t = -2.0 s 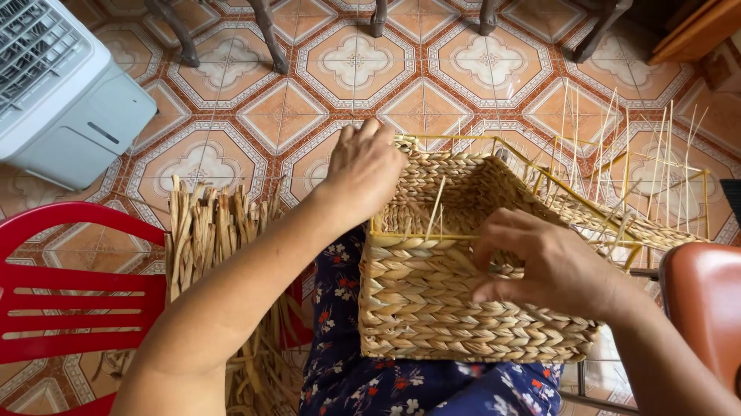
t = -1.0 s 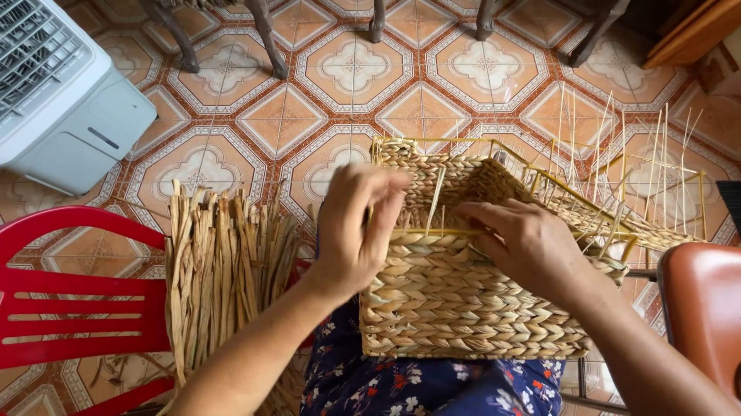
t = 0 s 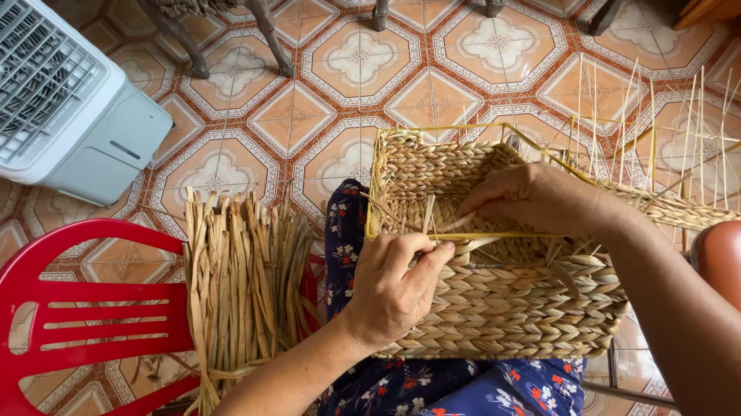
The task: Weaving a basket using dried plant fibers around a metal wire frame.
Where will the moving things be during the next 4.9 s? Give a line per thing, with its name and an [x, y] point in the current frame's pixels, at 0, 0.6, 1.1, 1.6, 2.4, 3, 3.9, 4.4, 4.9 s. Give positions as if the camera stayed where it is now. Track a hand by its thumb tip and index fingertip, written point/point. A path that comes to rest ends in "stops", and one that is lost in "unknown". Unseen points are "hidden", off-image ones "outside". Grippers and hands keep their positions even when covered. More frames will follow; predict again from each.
woven basket with yellow wire frame: [486, 248] [482, 248] [481, 247] [483, 248] [486, 250] [481, 249] [471, 254] [473, 253] [476, 251]
short dried fiber strand: [454, 223] [450, 231] [422, 232] [425, 234] [413, 214] [401, 261] [416, 244] [422, 245] hidden
left hand: [444, 261]/[452, 246] [447, 264]/[453, 247] [446, 264]/[450, 245] [449, 255]/[437, 242] [444, 253]/[413, 230] [427, 254]/[430, 245] [438, 262]/[422, 243] [437, 251]/[426, 241] [419, 250]/[430, 243]
right hand: [474, 215]/[457, 207] [470, 223]/[446, 222] [470, 229]/[443, 228] [447, 231]/[442, 235] [453, 276]/[444, 220] [453, 253]/[445, 228] [521, 266]/[509, 256] [471, 273]/[475, 248] [460, 295]/[443, 258]

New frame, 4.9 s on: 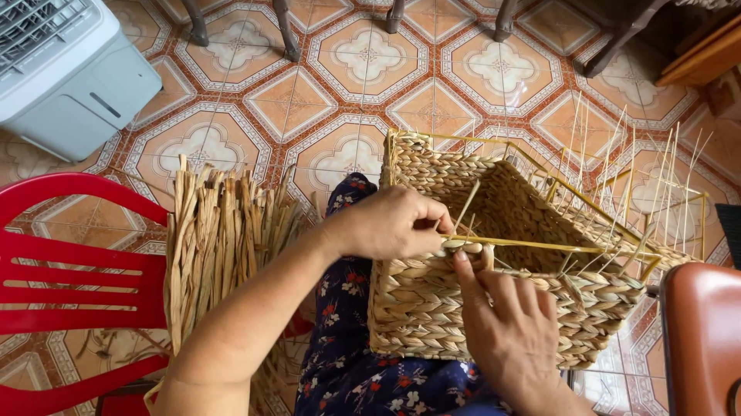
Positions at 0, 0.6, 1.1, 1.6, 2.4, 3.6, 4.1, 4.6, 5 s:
woven basket with yellow wire frame: [496, 252] [492, 251] [490, 249] [488, 247] [489, 250] [487, 244] [487, 244] [487, 244] [472, 244]
metal scissors: hidden hidden hidden hidden hidden hidden hidden [669, 297] [527, 244]
left hand: [437, 246]/[445, 240] [440, 236]/[458, 239] [438, 236]/[453, 235] [439, 206]/[439, 202] [421, 227]/[438, 227] [430, 191]/[447, 183] [310, 216]/[317, 206] [366, 220]/[363, 195] [457, 212]/[454, 196]
right hand: [470, 295]/[461, 256] [459, 281]/[459, 244] [453, 281]/[455, 240] [469, 262]/[479, 239] [457, 221]/[458, 218] unknown

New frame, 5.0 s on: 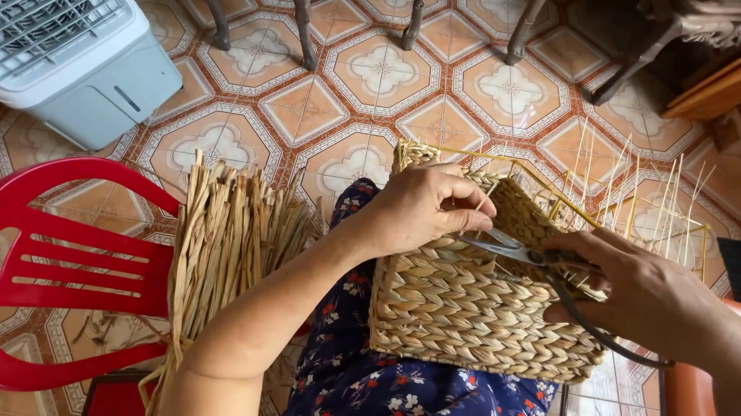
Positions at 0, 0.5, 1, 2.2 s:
woven basket with yellow wire frame: [492, 263] [490, 263] [492, 263] [508, 257]
metal scissors: [550, 268] [528, 261] [525, 258] [451, 312]
left hand: [489, 231]/[486, 216] [483, 221]/[481, 215] [455, 224]/[443, 214] [446, 251]/[433, 242]
right hand: [540, 313]/[550, 247] [526, 294]/[521, 233] [523, 294]/[528, 237] [470, 318]/[454, 288]

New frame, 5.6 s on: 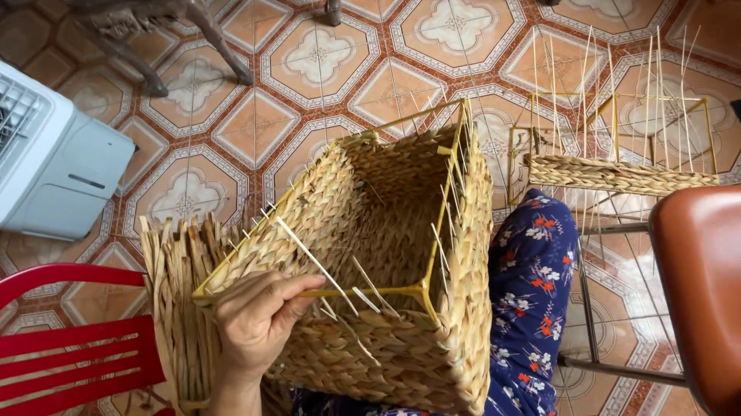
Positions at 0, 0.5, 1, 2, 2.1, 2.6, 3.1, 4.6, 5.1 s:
woven basket with yellow wire frame: [370, 266] [363, 269] [351, 285] [363, 293] [382, 296] [415, 252] [465, 259] hidden hidden
left hand: [315, 298]/[316, 281] [314, 289]/[313, 276] [264, 290]/[268, 293] outside/[152, 355] [49, 328]/[153, 274] [225, 204]/[213, 166] [331, 202]/[349, 196] [267, 302]/[265, 283] [227, 303]/[221, 304]

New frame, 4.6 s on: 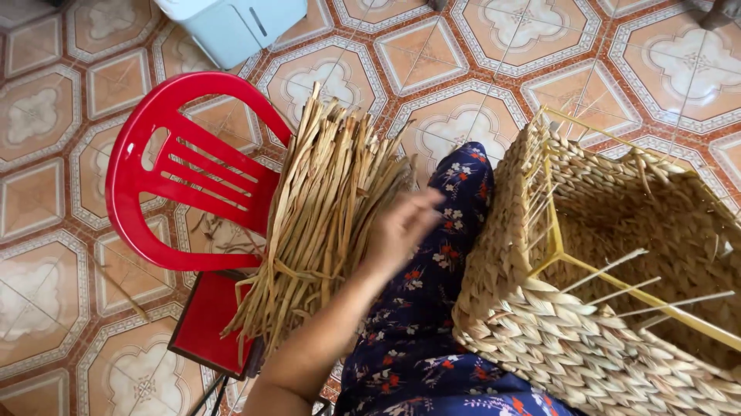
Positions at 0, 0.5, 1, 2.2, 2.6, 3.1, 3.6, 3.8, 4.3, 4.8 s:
woven basket with yellow wire frame: hidden hidden [648, 283] [648, 283] [659, 293] stops
long dried fiber strand: hidden hidden [403, 208] hidden outside outside outside outside outside outside
left hand: [434, 218]/[437, 200] [339, 195]/[331, 192] [336, 215]/[348, 210] [409, 218]/[417, 207] [617, 333]/[634, 307] [618, 288]/[658, 260] [643, 288]/[640, 281] [643, 291]/[635, 288] [580, 304]/[572, 304] [492, 281]/[488, 274]

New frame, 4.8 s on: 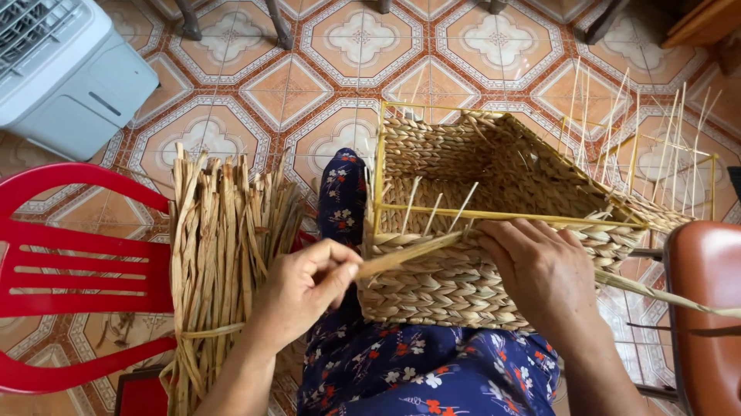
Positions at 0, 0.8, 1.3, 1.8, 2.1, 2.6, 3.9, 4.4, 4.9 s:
long dried fiber strand: [602, 278] [634, 330] [378, 319] [389, 307] [506, 271] [318, 310] [374, 328] [386, 299] [407, 275]
left hand: [353, 269]/[352, 265] [454, 271]/[454, 247] [437, 267]/[441, 260] [407, 246]/[426, 224] [454, 235]/[460, 212] [392, 255]/[383, 229] [431, 264]/[430, 256] [384, 254]/[370, 246] [410, 314]/[384, 277]
right hand: [481, 247]/[487, 231] [500, 258]/[507, 240] [512, 278]/[497, 241] [453, 239]/[456, 228] [483, 236]/[470, 234] [450, 244]/[445, 229] [457, 241]/[452, 231] [436, 241]/[442, 234] [446, 238]/[446, 220]

